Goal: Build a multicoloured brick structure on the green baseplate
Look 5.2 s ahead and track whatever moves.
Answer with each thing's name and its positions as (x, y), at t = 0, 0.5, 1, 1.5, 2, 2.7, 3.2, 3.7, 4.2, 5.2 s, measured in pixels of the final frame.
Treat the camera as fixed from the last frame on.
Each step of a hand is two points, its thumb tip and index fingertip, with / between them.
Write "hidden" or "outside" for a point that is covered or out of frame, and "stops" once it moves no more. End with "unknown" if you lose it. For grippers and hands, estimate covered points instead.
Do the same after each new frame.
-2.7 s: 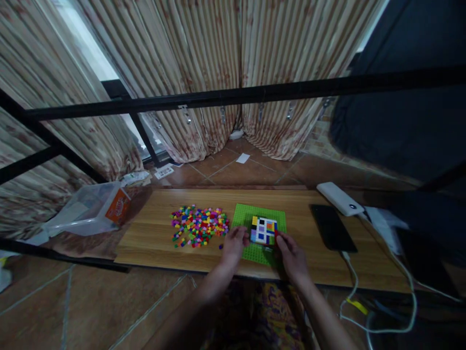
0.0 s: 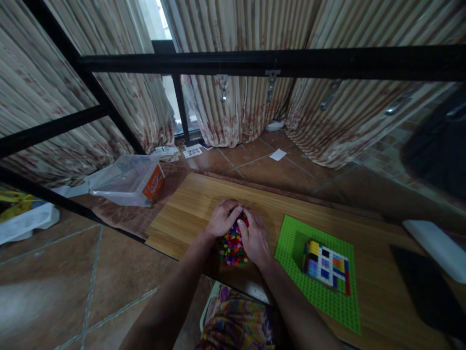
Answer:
pile of small multicoloured bricks: (233, 243) (238, 234) (236, 225) (235, 230) stops
small pink brick: hidden hidden hidden hidden hidden hidden hidden (314, 263) (359, 260) (323, 242)
left hand: (242, 209)/(246, 208) (203, 220)/(205, 212) (220, 231)/(215, 218) (204, 222)/(201, 214) (201, 206)/(198, 203) stops
right hand: (240, 221)/(240, 209) (269, 226)/(265, 215) (257, 228)/(259, 216) (226, 269)/(245, 237) (240, 244)/(252, 220) (224, 216)/(224, 208) (222, 218)/(222, 213) (311, 268)/(310, 256) (355, 263)/(353, 254) (319, 239)/(313, 237)

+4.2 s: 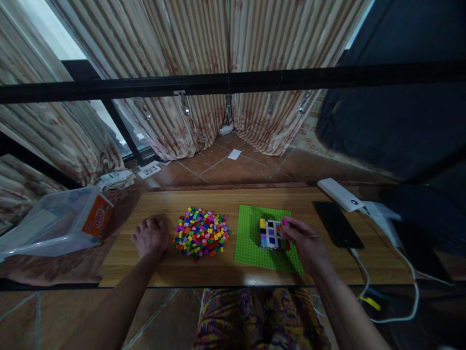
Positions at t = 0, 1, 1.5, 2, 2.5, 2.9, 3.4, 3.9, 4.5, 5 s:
small pink brick: (285, 223) (266, 219) stops
right hand: (284, 226)/(284, 219) (264, 217)/(260, 217) (264, 219)/(261, 221) (265, 220)/(261, 223) (255, 220)/(254, 223) (188, 230)/(185, 234) (182, 232)/(178, 234) (186, 230)/(184, 232) (184, 234)/(184, 232) (188, 228)/(183, 226)

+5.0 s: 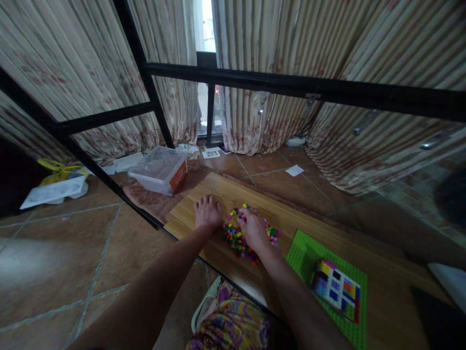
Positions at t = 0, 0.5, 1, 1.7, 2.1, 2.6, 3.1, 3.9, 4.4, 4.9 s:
small pink brick: (243, 218) (257, 228) (259, 227) (280, 250) (340, 272) (330, 262) stops
right hand: (240, 220)/(236, 216) (257, 228)/(253, 229) (259, 227)/(256, 225) (287, 250)/(275, 247) (341, 274)/(334, 271) (336, 264)/(331, 264) (334, 267)/(326, 266) (352, 264)/(340, 258) (331, 259)/(322, 259) (307, 274)/(341, 266)

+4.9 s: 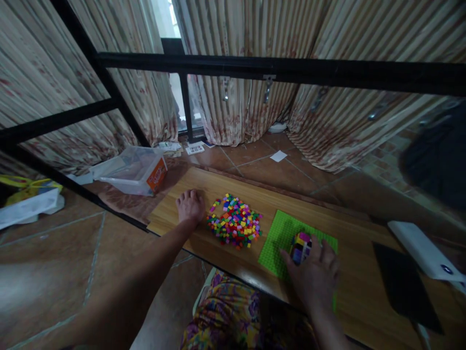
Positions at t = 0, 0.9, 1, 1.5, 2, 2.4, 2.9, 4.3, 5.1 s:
small yellow brick: hidden hidden (246, 226) (268, 232) (324, 240) (318, 234) (309, 231) hidden hidden
right hand: (286, 249)/(314, 237) (243, 225)/(240, 221) (243, 223)/(240, 222) (271, 235)/(265, 227) (321, 243)/(320, 236) (321, 237)/(314, 232) (308, 232)/(303, 228) (307, 228)/(302, 229) (307, 227)/(302, 231)

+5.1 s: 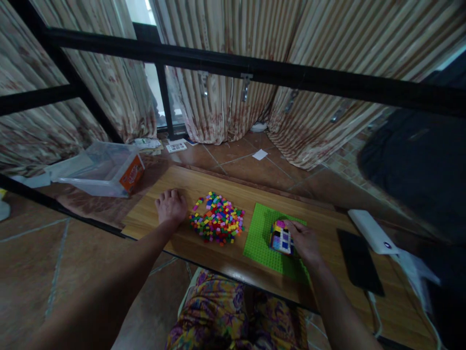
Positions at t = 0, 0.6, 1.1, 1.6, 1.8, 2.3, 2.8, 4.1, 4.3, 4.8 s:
small dark-coloured brick: hidden hidden hidden hidden hidden hidden hidden (249, 217) (285, 227) (291, 223)
right hand: (284, 219)/(281, 224) (245, 225)/(243, 222) (240, 223)/(238, 226) (240, 226)/(237, 224) (228, 220)/(223, 218) (230, 215)/(226, 213) (225, 213)/(225, 210) (254, 223)/(248, 213) (288, 232)/(284, 224) (295, 225)/(289, 223)

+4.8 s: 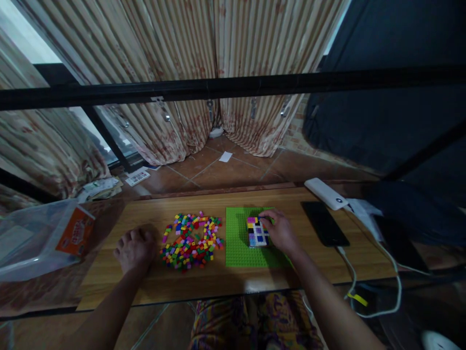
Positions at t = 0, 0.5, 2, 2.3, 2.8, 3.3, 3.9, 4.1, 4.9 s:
small pink brick: hidden hidden hidden hidden hidden hidden (197, 242) (230, 239) (261, 220)
right hand: (263, 218)/(259, 218) (261, 220)/(257, 220) (261, 217)/(261, 220) (217, 230)/(216, 228) (187, 241)/(186, 242) (197, 236)/(197, 235) (200, 242)/(197, 245) (231, 241)/(227, 239) (263, 222)/(262, 220)

